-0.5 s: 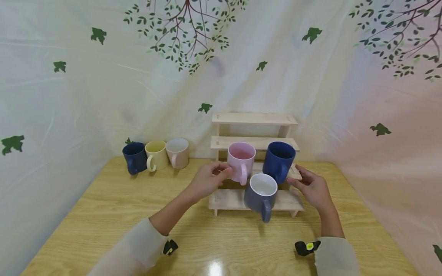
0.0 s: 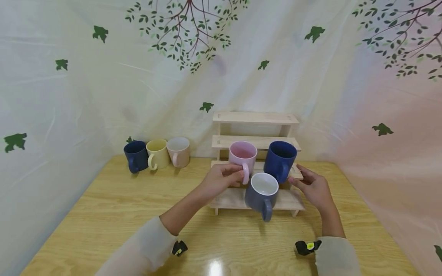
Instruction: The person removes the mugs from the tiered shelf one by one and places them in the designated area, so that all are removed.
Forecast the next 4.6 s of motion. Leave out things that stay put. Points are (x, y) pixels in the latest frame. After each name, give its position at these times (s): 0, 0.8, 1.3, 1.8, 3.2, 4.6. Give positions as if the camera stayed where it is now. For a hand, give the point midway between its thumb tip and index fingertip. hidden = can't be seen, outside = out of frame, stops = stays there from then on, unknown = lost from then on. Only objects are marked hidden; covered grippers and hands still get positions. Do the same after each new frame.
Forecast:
pink mug: (242, 160) (239, 160) (236, 162) (231, 164) (196, 161) (181, 174)
left hand: (246, 172) (238, 170) (227, 168) (218, 169) (181, 169) (172, 175)

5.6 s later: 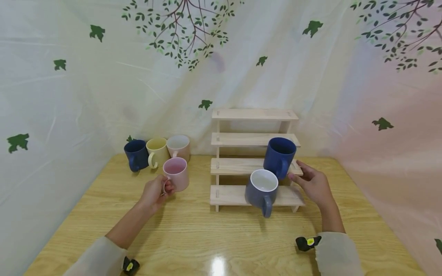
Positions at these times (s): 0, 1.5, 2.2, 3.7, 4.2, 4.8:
left hand: (169, 180) (202, 175) (251, 204) (278, 172) (286, 168) (292, 161)

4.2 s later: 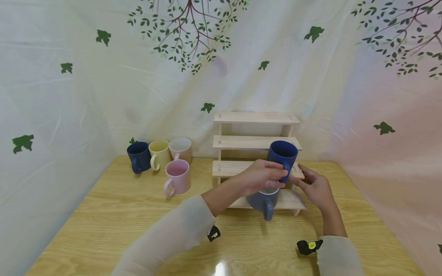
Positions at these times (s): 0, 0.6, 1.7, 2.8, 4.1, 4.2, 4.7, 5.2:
navy blue mug: (282, 159) (283, 158) (261, 128) (170, 130) (143, 168) (145, 172) (149, 181) (150, 180)
left hand: (287, 171) (293, 165) (257, 138) (163, 139) (136, 176) (138, 179) (145, 186) (145, 188)

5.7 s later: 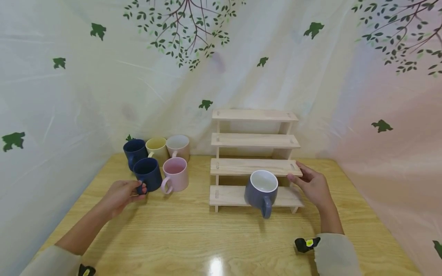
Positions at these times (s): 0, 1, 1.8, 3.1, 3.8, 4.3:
gray mug with white interior: (261, 190) (261, 190) (261, 190) (261, 190) (264, 192) (248, 191)
left hand: (145, 185) (140, 177) (192, 175) (265, 216) (269, 214) (232, 189)

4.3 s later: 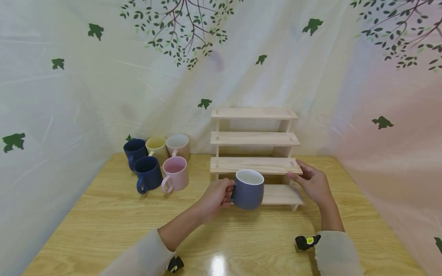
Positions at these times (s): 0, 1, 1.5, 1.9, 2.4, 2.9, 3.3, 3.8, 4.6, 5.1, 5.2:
gray mug with white interior: (248, 189) (190, 158) (160, 157) (152, 163) (149, 163) (135, 159) (124, 157) (113, 160) (117, 173) (119, 177) (121, 177)
left hand: (231, 188) (170, 162) (140, 162) (133, 167) (131, 167) (116, 165) (105, 164) (96, 167) (102, 176) (104, 180) (104, 181)

